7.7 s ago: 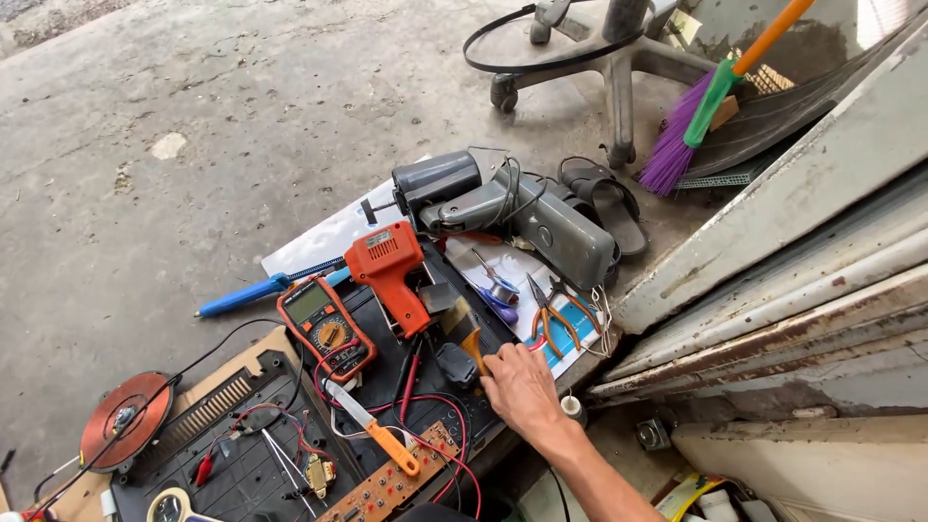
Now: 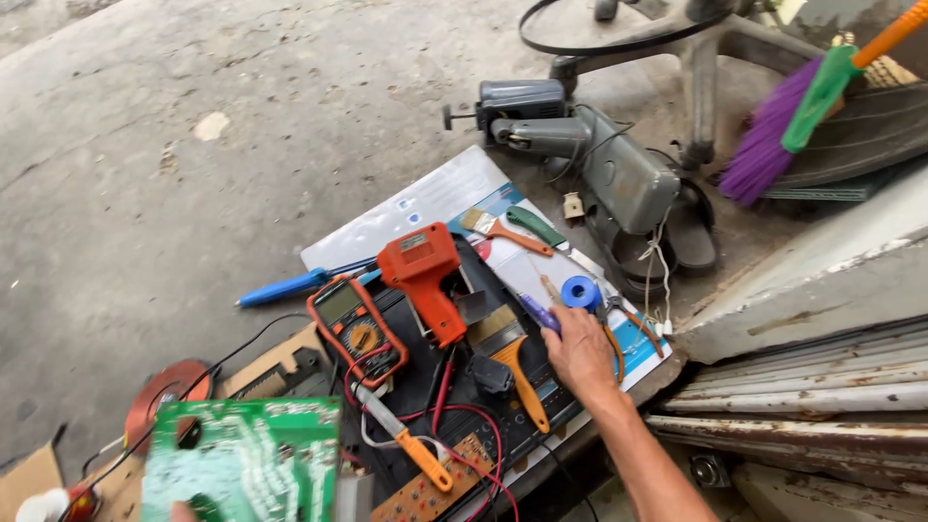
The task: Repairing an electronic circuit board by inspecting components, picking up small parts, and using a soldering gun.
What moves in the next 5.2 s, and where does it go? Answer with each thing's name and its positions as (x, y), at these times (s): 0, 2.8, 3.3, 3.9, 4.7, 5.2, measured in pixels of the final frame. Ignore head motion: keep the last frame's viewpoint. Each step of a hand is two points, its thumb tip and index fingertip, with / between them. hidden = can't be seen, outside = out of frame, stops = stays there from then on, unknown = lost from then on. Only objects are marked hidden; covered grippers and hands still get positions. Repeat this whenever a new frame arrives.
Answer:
black plastic tray: (457, 377) (410, 368) (455, 354) (489, 353) stops
right hand: (544, 330)/(544, 313) (436, 440)/(462, 456) (521, 393)/(531, 387) (551, 386)/(553, 380) outside/(292, 514) (297, 472)/(289, 464)

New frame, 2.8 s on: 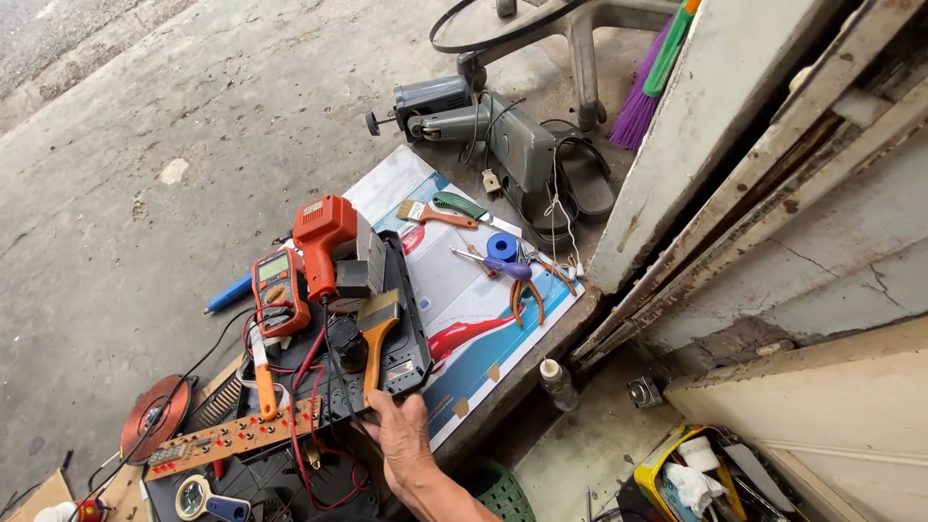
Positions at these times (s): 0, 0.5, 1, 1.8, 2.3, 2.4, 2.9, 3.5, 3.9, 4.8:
black plastic tray: (355, 341) (397, 324) (436, 324) (410, 337) stops
thin piece of copper wire: hidden hidden hidden hidden hidden hidden (215, 489) outside outside outside
right hand: (372, 390)/(401, 403) (448, 343)/(462, 339) (489, 340)/(491, 335) (236, 468)/(246, 460) (277, 454)/(269, 449) (275, 454)/(274, 449) (210, 485)/(216, 486) outside outside outside

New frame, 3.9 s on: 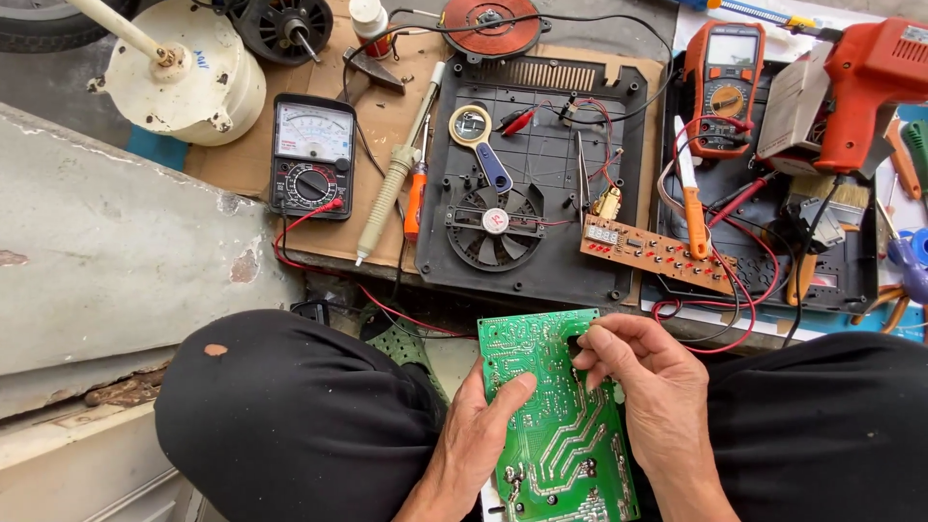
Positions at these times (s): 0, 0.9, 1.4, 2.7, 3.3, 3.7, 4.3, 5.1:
green and yellow circuit board: (557, 416) (545, 407) (548, 412) (547, 416) (560, 390) (598, 378) (701, 445) (701, 445)
thin piece of copper wire: (580, 338) (558, 329) (561, 333) (561, 332) (600, 305) (660, 288) (668, 190) (659, 243)
left hand: (526, 376)/(528, 349) (530, 376)/(531, 345) (536, 380)/(532, 343) (538, 384)/(532, 342) (535, 367)/(510, 341) (557, 371)/(532, 312) (609, 323)/(585, 238) (669, 267)/(685, 240)
right hand: (595, 332)/(590, 329) (559, 336)/(556, 332) (564, 341)/(559, 337) (566, 340)/(562, 343) (614, 308)/(600, 312) (680, 289)/(645, 288) (703, 207)/(670, 198) (663, 244)/(628, 248)

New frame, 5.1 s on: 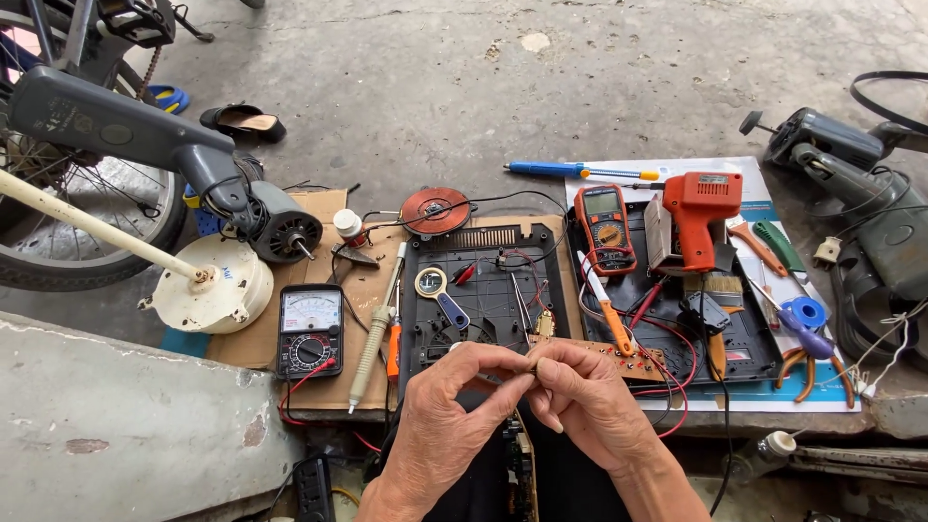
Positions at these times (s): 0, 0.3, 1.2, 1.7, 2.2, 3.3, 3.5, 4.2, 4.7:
thin piece of copper wire: (531, 367) (530, 362) (547, 379) (536, 379) (534, 382) (537, 391) stops
left hand: (529, 383)/(531, 365) (528, 378)/(527, 363) (541, 393)/(535, 371) (532, 395)/(538, 381) (526, 393)/(533, 384) (530, 400)/(539, 397) (530, 399)/(538, 397) (532, 400)/(541, 394) (536, 407)/(540, 400)
right hand: (542, 366)/(524, 372) (541, 359)/(525, 369) (558, 389)/(544, 385) (553, 392)/(548, 380) (551, 390)/(544, 387) (553, 399)/(543, 400) (557, 394)/(545, 399) (561, 394)/(551, 398) (561, 397)/(554, 403)

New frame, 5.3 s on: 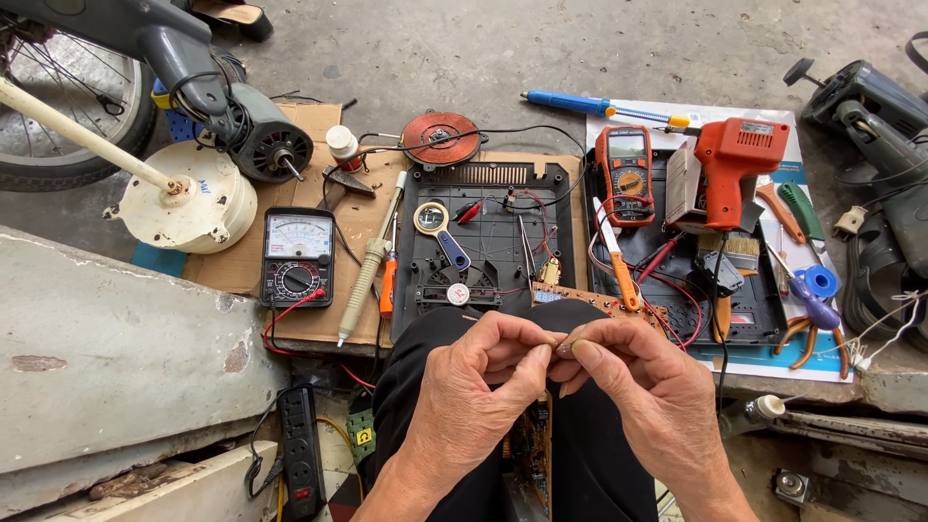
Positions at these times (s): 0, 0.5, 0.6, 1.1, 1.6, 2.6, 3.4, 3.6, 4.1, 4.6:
orange soldering gun: (738, 162) (738, 162) (738, 162) (738, 162) (738, 162) (751, 145) (773, 304) (770, 311) (746, 320) (735, 316)
thin piece of copper wire: (560, 344) (565, 343) (567, 343) (565, 355) (599, 317) (587, 205) stops
left hand: (547, 355)/(552, 350) (560, 365)/(570, 342) (562, 367)/(570, 346) (562, 372)/(564, 356) (599, 333)/(595, 308) (576, 214)/(585, 205) (584, 211)/(573, 199) (580, 209)/(577, 201) (571, 207)/(576, 205) (573, 206)/(576, 209)
right hand: (584, 352)/(569, 349) (584, 350)/(575, 339) (584, 350)/(575, 339) (581, 365)/(573, 352) (594, 322)/(586, 323) (717, 173)/(727, 170) (687, 312)/(729, 276) (684, 312)/(696, 290) (667, 324)/(690, 292) (658, 326)/(682, 299)

